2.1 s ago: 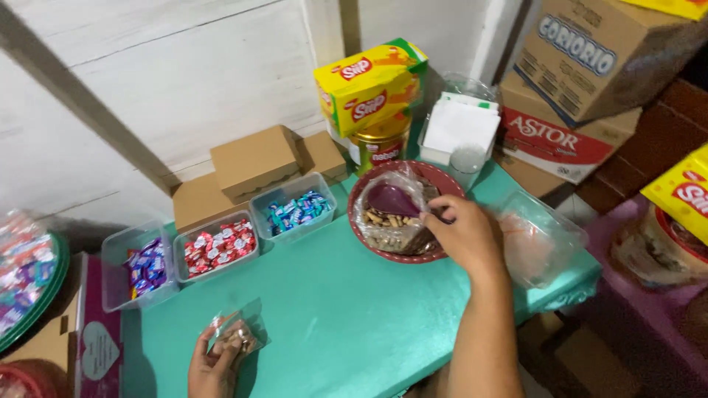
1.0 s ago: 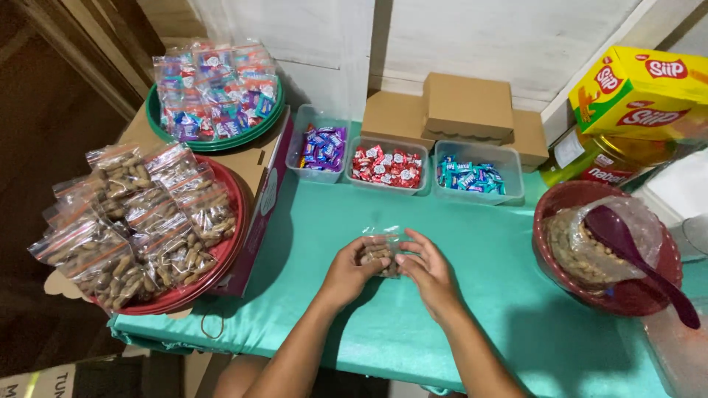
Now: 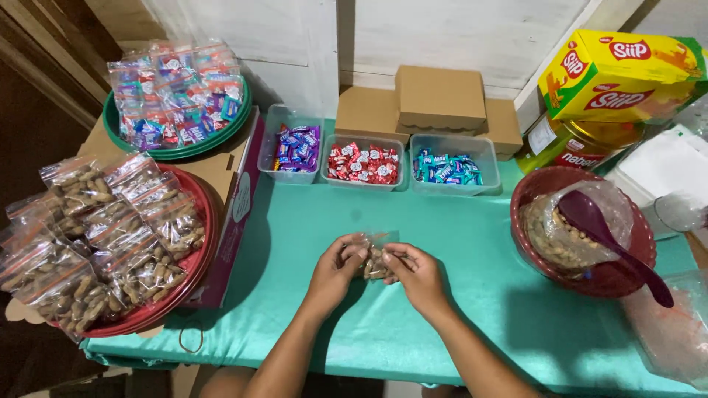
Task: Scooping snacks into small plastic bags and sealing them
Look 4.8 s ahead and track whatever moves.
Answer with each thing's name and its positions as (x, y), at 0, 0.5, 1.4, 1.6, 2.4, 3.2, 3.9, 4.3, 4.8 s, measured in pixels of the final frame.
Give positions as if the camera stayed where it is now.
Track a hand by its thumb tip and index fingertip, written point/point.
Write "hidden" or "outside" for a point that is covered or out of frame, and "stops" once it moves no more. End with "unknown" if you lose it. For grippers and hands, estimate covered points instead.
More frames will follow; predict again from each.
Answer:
small clear zip bag of peanuts: (376, 258) (378, 264) (382, 272) (382, 273) stops
left hand: (363, 251)/(364, 234) (359, 249)/(363, 245) (370, 258)/(374, 250) (372, 262)/(374, 249) (369, 257)/(373, 256) stops
right hand: (383, 256)/(384, 246) (384, 254)/(380, 250) (382, 256)/(381, 251) (380, 256)/(376, 251) (379, 257)/(379, 250) (378, 260)/(376, 256) (381, 253)/(379, 254) (386, 245)/(380, 253) (395, 242)/(383, 257)

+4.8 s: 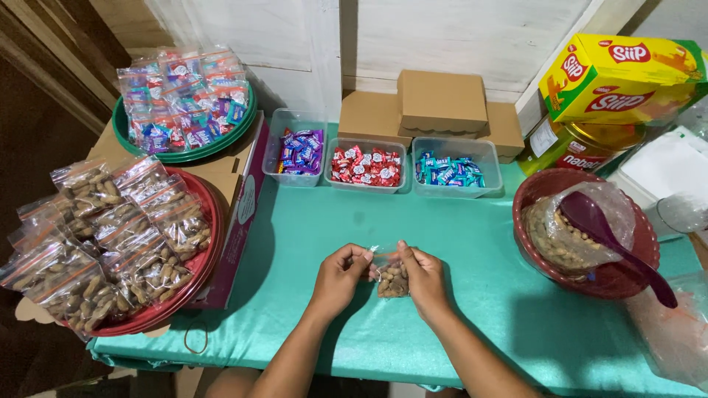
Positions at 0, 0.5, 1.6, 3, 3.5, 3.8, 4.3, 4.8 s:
left hand: (370, 254)/(374, 261) (368, 255)/(372, 260) (362, 249)/(367, 255) (375, 262)/(376, 253) stops
right hand: (398, 244)/(386, 259) (392, 250)/(387, 255) (394, 254)/(403, 255) (401, 250)/(393, 247) (390, 256)/(383, 255) (382, 260)/(377, 259) (389, 257)/(381, 259) (396, 252)/(388, 255)

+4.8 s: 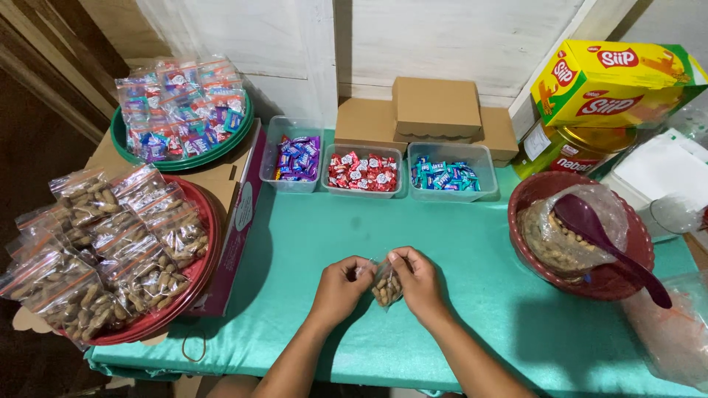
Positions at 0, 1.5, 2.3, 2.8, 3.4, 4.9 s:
small clear zip bag of peanuts: (386, 283) (385, 265) (379, 254) (373, 255) (369, 253) (372, 263)
left hand: (370, 272)/(377, 271) (386, 281)/(382, 269) (377, 267)/(372, 256) (377, 267)/(377, 256) (377, 266)/(375, 249) (373, 264)/(361, 243)
right hand: (394, 256)/(385, 259) (398, 250)/(396, 243) (381, 268)/(382, 245) (380, 271)/(387, 236) (383, 264)/(378, 263) (376, 274)/(384, 243)

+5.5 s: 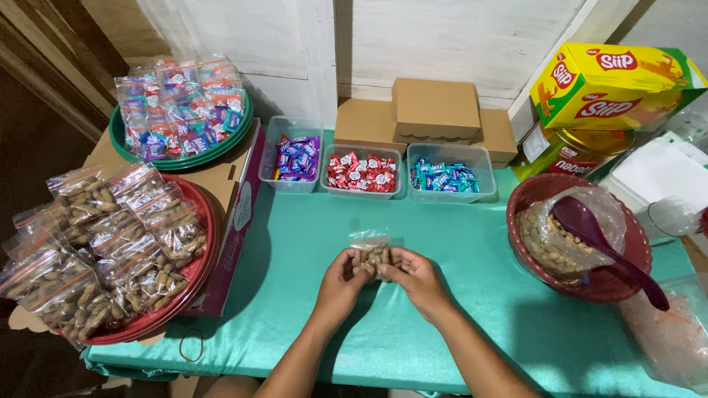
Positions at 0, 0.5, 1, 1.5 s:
left hand: (377, 268)/(368, 264) (370, 263)/(367, 249) stops

